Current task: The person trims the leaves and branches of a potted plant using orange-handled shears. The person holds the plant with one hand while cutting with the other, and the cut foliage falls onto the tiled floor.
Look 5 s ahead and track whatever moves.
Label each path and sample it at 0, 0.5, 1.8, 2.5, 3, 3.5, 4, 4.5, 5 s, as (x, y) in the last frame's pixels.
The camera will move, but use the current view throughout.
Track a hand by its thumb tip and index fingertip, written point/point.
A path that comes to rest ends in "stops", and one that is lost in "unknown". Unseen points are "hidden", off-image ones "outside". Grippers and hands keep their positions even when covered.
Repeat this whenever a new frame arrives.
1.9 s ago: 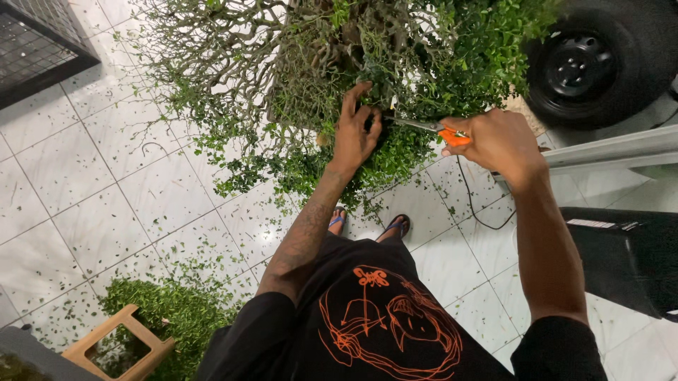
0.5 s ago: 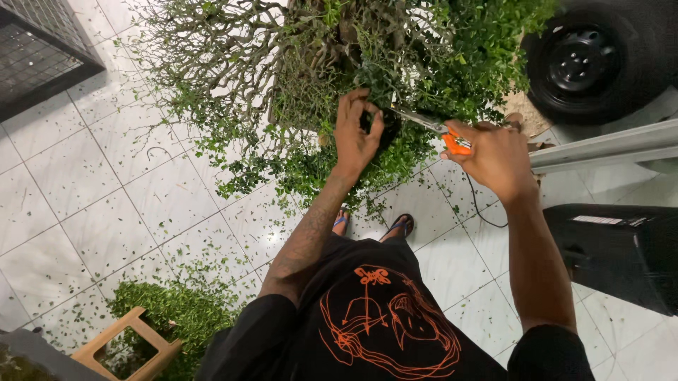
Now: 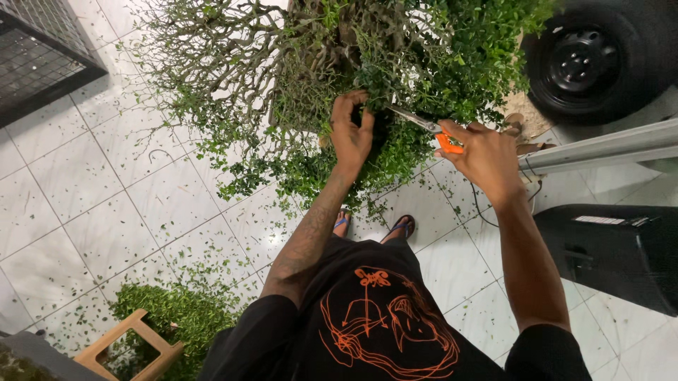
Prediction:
left hand: (365, 106)/(365, 97) (371, 107)/(365, 98) (354, 102)/(358, 87) (357, 100)/(358, 85) (354, 101)/(354, 84) (356, 100)/(356, 83) (355, 101)/(355, 84) (360, 100)/(354, 81) (356, 96)/(357, 80)

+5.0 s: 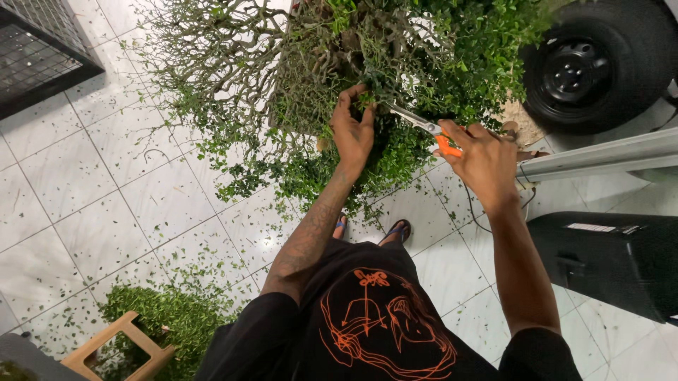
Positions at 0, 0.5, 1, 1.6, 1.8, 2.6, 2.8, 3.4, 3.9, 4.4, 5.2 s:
orange-handled shears: (434, 129) (434, 129) (433, 128) (425, 124) (421, 122) (424, 133) (420, 129) (416, 128) (413, 128) (417, 124) (420, 135)
left hand: (361, 99)/(362, 84) (364, 97)/(362, 83) (347, 96)/(359, 84) (372, 107)/(371, 101) (372, 108)/(370, 102) (353, 106)/(357, 96) (349, 105)/(354, 95) (348, 107)/(353, 93) (347, 108)/(348, 92) (350, 109)/(349, 92) (358, 110)/(347, 97)
right hand: (442, 154)/(438, 121) (441, 154)/(439, 125) (440, 152)/(439, 124) (424, 148)/(428, 118) (421, 148)/(426, 117) (427, 157)/(430, 127) (421, 150)/(426, 125) (420, 152)/(420, 124) (414, 153)/(416, 120) (416, 151)/(420, 121) (418, 162)/(425, 130)

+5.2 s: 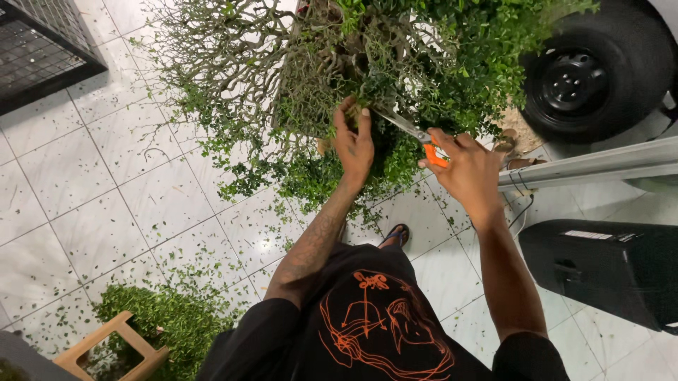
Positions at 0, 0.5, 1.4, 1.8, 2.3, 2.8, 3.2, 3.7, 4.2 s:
orange-handled shears: (425, 138) (411, 127) (419, 155) (454, 178) (426, 153) (422, 156) (426, 154) (414, 155) (413, 152)
left hand: (365, 111)/(354, 99) (363, 109)/(359, 102) (352, 123)/(366, 134) (358, 126)/(353, 123) (369, 116)/(367, 114) (374, 120)/(373, 118) (364, 123)/(368, 126) (370, 129)/(367, 123) (370, 127)/(368, 122)
right hand: (422, 164)/(429, 132) (418, 143)/(419, 123) (428, 178)/(424, 150) (453, 210)/(458, 173) (421, 180)/(434, 149) (413, 182)/(429, 152) (420, 180)/(432, 150) (411, 179)/(419, 151) (407, 177)/(417, 150)

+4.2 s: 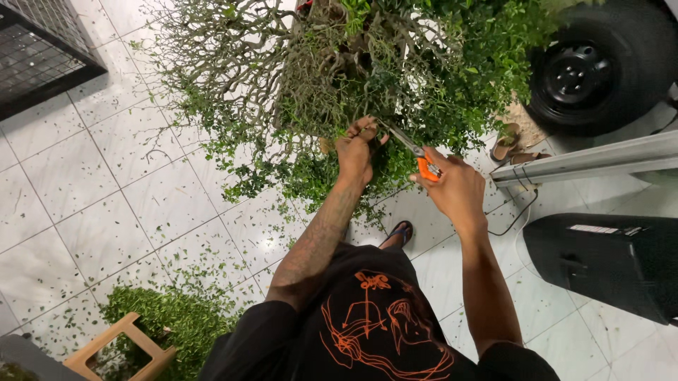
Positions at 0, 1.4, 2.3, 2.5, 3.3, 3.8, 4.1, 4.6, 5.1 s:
orange-handled shears: (420, 152) (414, 142) (417, 145) (416, 145) (422, 144) (421, 139) (419, 133) (430, 136) (404, 185)
left hand: (375, 127)/(373, 123) (373, 126)/(374, 119) (373, 126)/(373, 117) (374, 125)/(374, 117) (368, 116)/(368, 132) (364, 119)/(362, 136) (365, 120)/(361, 136) (347, 117)/(370, 131) (375, 124)/(375, 128)
right hand: (414, 178)/(423, 150) (407, 168)/(419, 140) (417, 170)/(422, 142) (419, 169)/(422, 143) (420, 171)/(425, 142) (419, 166)/(425, 137) (420, 160)/(424, 132) (426, 163)/(435, 132) (393, 208)/(414, 178)

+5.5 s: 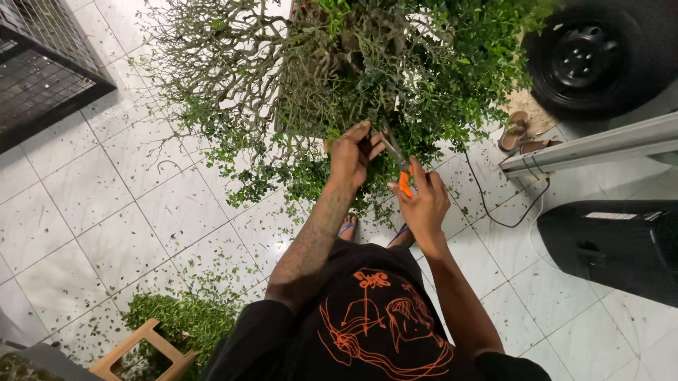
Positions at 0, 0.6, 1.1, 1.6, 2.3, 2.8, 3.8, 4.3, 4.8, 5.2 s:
left hand: (367, 123)/(368, 124) (367, 122)/(368, 122) (363, 125)/(365, 125) (363, 125)/(365, 126) (372, 125)/(368, 130) (375, 123)/(373, 126) (381, 124)/(384, 137) (374, 131)/(376, 139) (376, 125)/(379, 132) (375, 124)/(378, 129)
right hand: (390, 183)/(413, 158) (388, 193)/(409, 166) (400, 190)/(392, 182) (402, 189)/(394, 184) (386, 190)/(405, 168) (390, 186)/(411, 162) (394, 192)/(416, 172) (395, 189)/(417, 165) (401, 188)/(420, 162) (400, 185)/(416, 157)

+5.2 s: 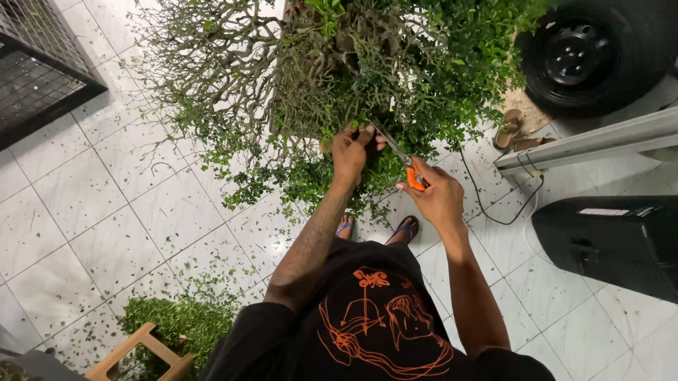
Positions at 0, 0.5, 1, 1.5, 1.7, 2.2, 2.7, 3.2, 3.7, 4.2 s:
left hand: (371, 126)/(374, 131) (368, 128)/(370, 133) (370, 127)/(374, 129) (367, 130)/(375, 132) (367, 129)/(375, 134) (371, 126)/(371, 140) (352, 120)/(352, 127) (347, 119)/(356, 124) (352, 120)/(356, 126) (368, 120)/(359, 124)

